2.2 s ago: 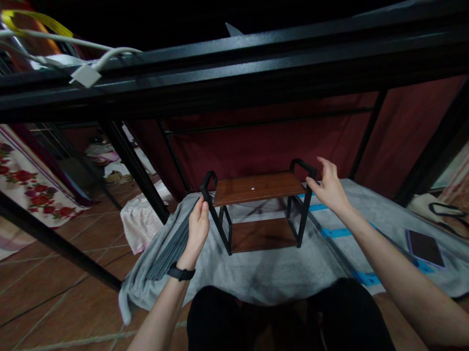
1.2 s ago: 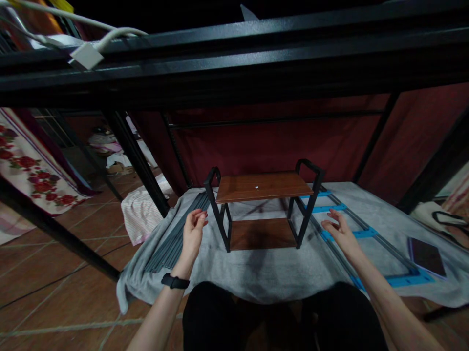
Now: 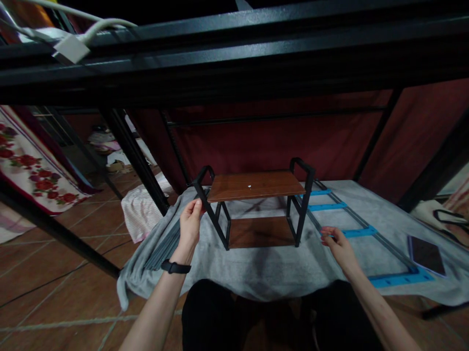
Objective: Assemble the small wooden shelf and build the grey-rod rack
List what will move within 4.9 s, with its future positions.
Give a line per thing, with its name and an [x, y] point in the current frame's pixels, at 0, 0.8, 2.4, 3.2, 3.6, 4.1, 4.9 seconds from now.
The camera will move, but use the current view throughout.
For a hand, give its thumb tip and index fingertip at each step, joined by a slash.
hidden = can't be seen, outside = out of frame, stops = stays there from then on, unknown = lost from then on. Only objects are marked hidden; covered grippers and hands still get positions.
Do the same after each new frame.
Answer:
small wooden shelf with black metal frame: [256, 202] [264, 202] [265, 202] [265, 202] [260, 202] [262, 201] [265, 201]
left hand: [202, 201]/[203, 201] [215, 200]/[212, 202] [216, 197]/[213, 201] [213, 206]/[215, 208] [206, 200]/[209, 203] [214, 198]/[213, 204] [219, 197]/[215, 204]
right hand: [322, 234]/[324, 231] [305, 212]/[308, 201] [306, 214]/[310, 202] [305, 215]/[309, 201] [302, 214]/[304, 201] [305, 215]/[308, 201] [306, 215]/[310, 202]

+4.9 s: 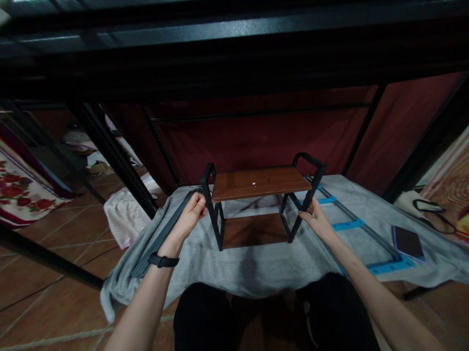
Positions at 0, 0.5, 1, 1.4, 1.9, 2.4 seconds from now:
left hand: [207, 198]/[204, 206] [205, 203]/[204, 206] [196, 202]/[199, 197] [194, 212]/[188, 209] [205, 196]/[202, 189] [206, 197]/[196, 185]
right hand: [298, 212]/[302, 198] [297, 212]/[300, 198] [298, 211]/[303, 193] [304, 210]/[310, 191] [297, 208]/[297, 192] [299, 217]/[297, 195]

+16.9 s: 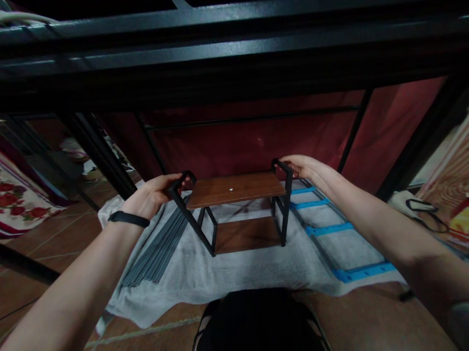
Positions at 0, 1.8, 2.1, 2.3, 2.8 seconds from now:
small wooden shelf with black metal frame: [239, 206] outside [445, 337] [432, 327] [430, 323]
left hand: [182, 179]/[185, 176] outside/[427, 344] [398, 336]/[400, 332] [388, 332]/[390, 328] [405, 339]/[402, 338]
right hand: [277, 162]/[277, 164] outside outside unknown

